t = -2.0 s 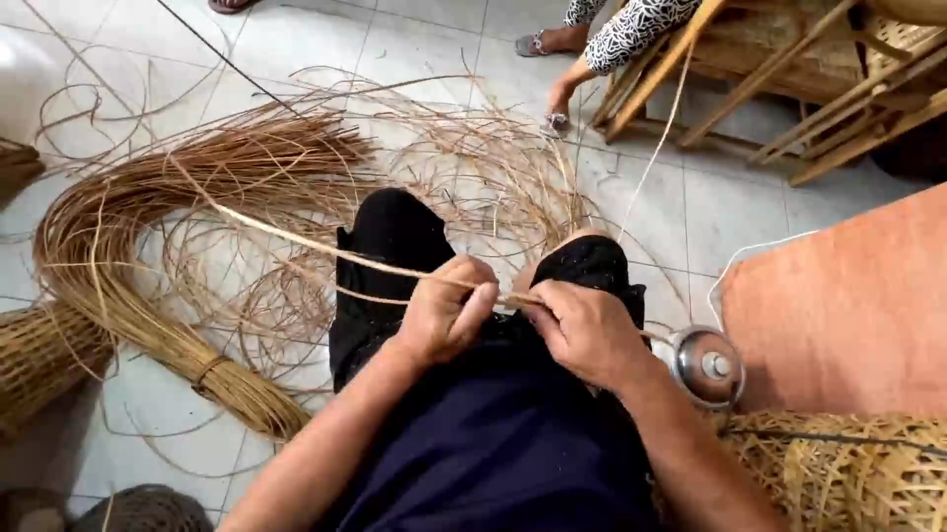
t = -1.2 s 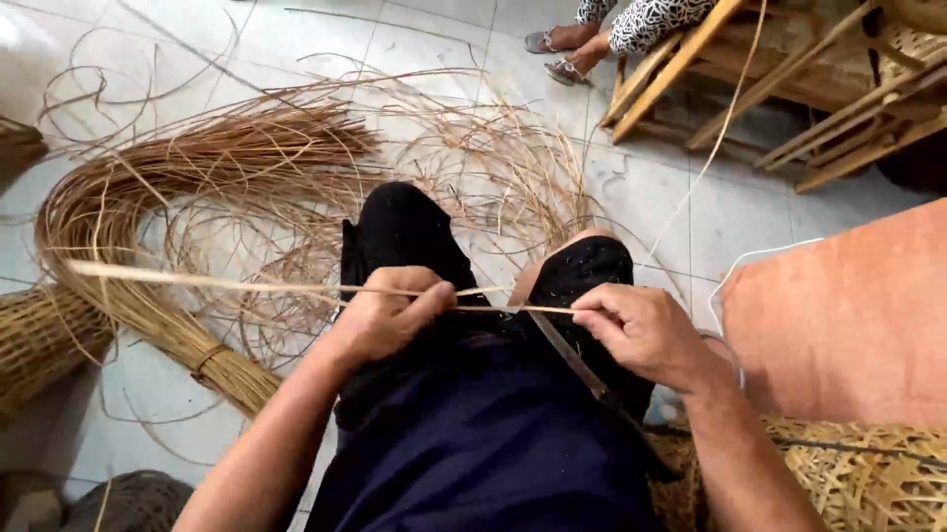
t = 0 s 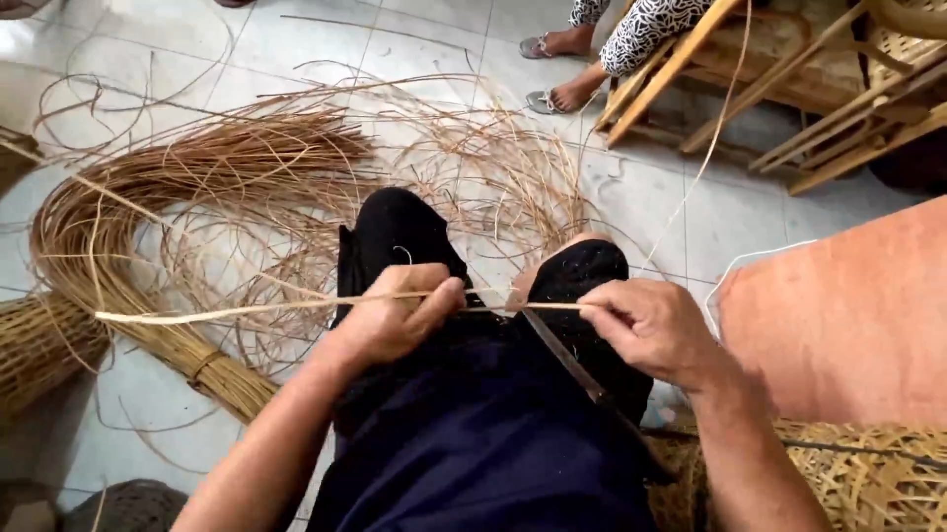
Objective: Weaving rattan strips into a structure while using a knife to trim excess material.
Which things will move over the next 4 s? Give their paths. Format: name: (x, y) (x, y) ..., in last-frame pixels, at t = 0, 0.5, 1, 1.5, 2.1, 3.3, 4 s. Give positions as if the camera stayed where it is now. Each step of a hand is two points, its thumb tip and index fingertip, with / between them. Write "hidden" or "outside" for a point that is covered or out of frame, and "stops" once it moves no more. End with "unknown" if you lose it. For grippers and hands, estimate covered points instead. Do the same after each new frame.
long thin pale rattan strip: (377, 297) (407, 295) (433, 279) (385, 289) (419, 304) (380, 293) (381, 323)
left hand: (457, 286)/(445, 315) (513, 317)/(498, 301) (554, 311)/(530, 299) (472, 301)/(461, 316) (532, 308)/(509, 324) (477, 326)/(452, 334) (509, 343)/(473, 361)
right hand: (590, 309)/(588, 316) (551, 295)/(565, 305) (544, 316)/(561, 321) (572, 311)/(570, 316) (527, 324)/(550, 331) (515, 332)/(518, 314) (509, 334)/(528, 345)

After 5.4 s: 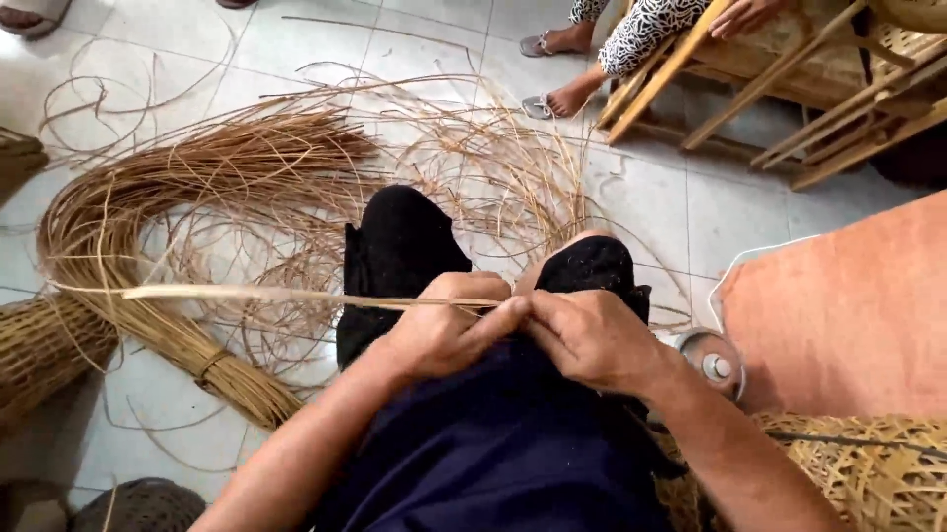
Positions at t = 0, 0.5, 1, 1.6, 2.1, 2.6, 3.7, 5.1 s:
long thin pale rattan strip: (407, 301) (375, 296) (393, 272) (378, 294) (384, 308) (385, 265) (397, 285) (363, 276)
left hand: (523, 309)/(498, 329) (402, 290)/(408, 304) (461, 293)/(445, 292) (488, 297)/(468, 317) (462, 276)/(433, 290) (514, 279)/(497, 297) (527, 295)/(538, 220) (422, 272)/(430, 297)
right hand: (522, 323)/(537, 329) (581, 313)/(577, 328) (532, 299)/(537, 305) (522, 305)/(523, 301) (533, 295)/(531, 273) (518, 304)/(531, 301) (528, 331)/(529, 281) (590, 302)/(571, 314)

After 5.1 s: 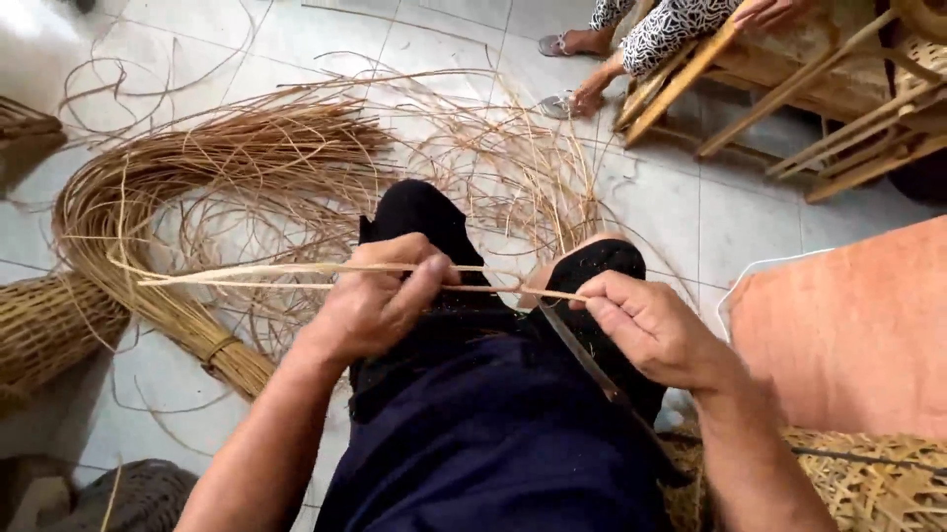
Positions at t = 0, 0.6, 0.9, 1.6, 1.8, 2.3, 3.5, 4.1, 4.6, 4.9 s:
long thin pale rattan strip: (377, 267) (405, 254) (371, 242) (413, 256) (389, 251) (405, 275) (411, 259) (403, 274) (403, 213) (373, 214)
left hand: (437, 266)/(444, 291) (518, 277)/(501, 298) (428, 242)/(442, 275) (543, 274)/(526, 298) (503, 261)/(485, 287) (511, 274)/(494, 288) (511, 277)/(497, 303) (500, 263)/(482, 277) (547, 263)/(518, 285) (465, 249)/(445, 272)
right hand: (603, 302)/(583, 313) (534, 301)/(541, 305) (598, 303)/(591, 305) (547, 301)/(548, 300) (573, 299)/(568, 305) (555, 305)/(550, 306) (557, 301)/(549, 302) (548, 299)/(554, 304) (551, 296)/(551, 302) (583, 301)/(576, 306)

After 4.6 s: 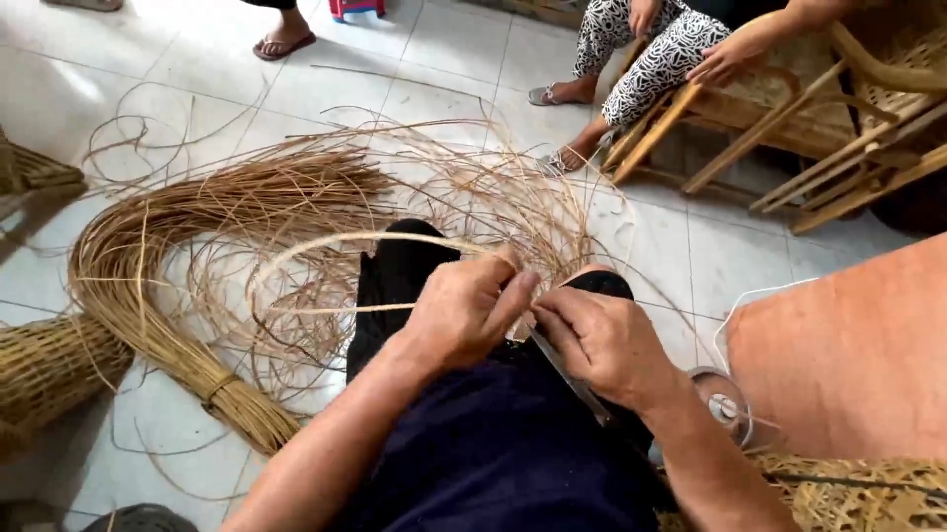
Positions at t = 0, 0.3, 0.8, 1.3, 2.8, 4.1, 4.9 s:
long thin pale rattan strip: (400, 236) (372, 238) (419, 290) (422, 270) (460, 303) (436, 298) (426, 311)
left hand: (535, 281)/(508, 303) (457, 268)/(439, 291) (503, 327)/(513, 307) (564, 348)/(549, 310) (479, 343)/(483, 333) (410, 175)/(425, 153) (554, 332)/(540, 315)
right hand: (539, 312)/(541, 318) (570, 316)/(565, 322) (569, 311)/(563, 317) (560, 324)/(563, 330) (604, 311)/(606, 312) (575, 314)/(564, 305) (554, 345)/(540, 351)

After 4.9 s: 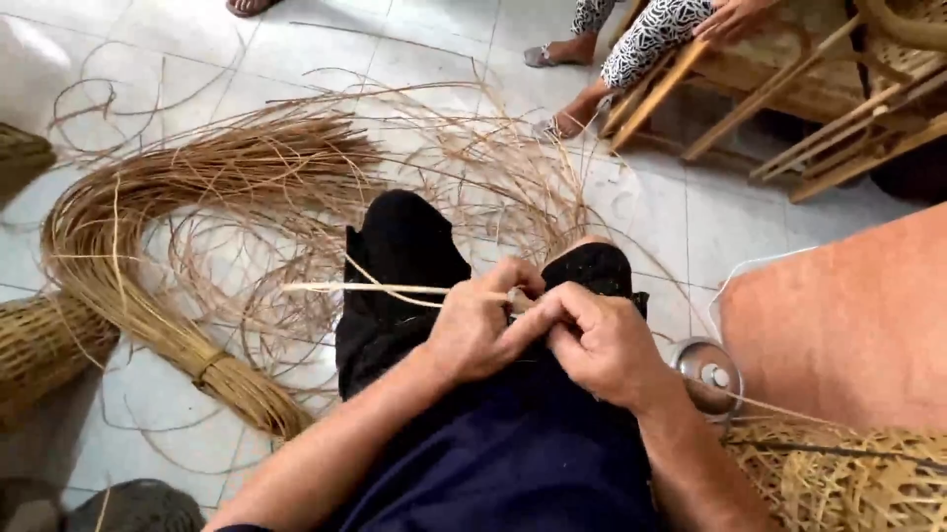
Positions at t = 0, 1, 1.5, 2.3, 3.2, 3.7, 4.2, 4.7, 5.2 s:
long thin pale rattan strip: (422, 290) (453, 304) (462, 317) (432, 291) (427, 280) (425, 335) (432, 316) (431, 318) (445, 292)
left hand: (555, 312)/(540, 294) (479, 305)/(460, 317) (477, 316)/(455, 327) (486, 298)/(476, 308) (528, 277)/(535, 296) (531, 317)/(510, 318) (544, 296)/(527, 316) (483, 290)/(479, 300) (508, 308)/(527, 300)
right hand: (554, 324)/(540, 331) (715, 269)/(714, 248) (660, 276)/(654, 281) (708, 292)/(698, 276) (563, 308)/(553, 306) (540, 334)/(537, 317) (546, 324)/(555, 330) (572, 334)/(571, 336) (556, 310)/(565, 312)

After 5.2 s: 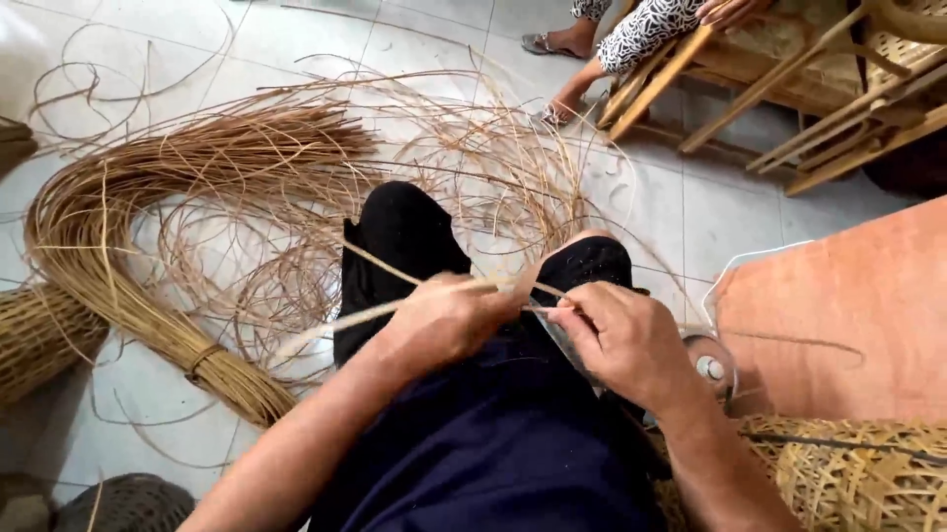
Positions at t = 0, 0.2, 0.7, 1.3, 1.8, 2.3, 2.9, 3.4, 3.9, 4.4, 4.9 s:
long thin pale rattan strip: (444, 293) (459, 250) (439, 291) (416, 294) (449, 304) (495, 272) (464, 262) (490, 144) (442, 291) (435, 290) (446, 307)
left hand: (508, 310)/(527, 301) (514, 270)/(535, 258) (548, 301)/(524, 302) (448, 292)/(437, 317) (505, 313)/(506, 294) (491, 280)/(491, 277) (413, 256)/(395, 266) (197, 26)/(190, 61) (537, 308)/(542, 256) (505, 273)/(490, 291) (521, 297)/(495, 294)
right hand: (557, 311)/(565, 313) (571, 300)/(575, 294) (549, 314)/(553, 319) (614, 318)/(611, 320) (591, 318)/(591, 327) (577, 303)/(561, 322) (655, 317)/(654, 329) (675, 291)/(657, 308) (543, 308)/(548, 304) (552, 305)/(546, 309) (544, 311)/(542, 314)

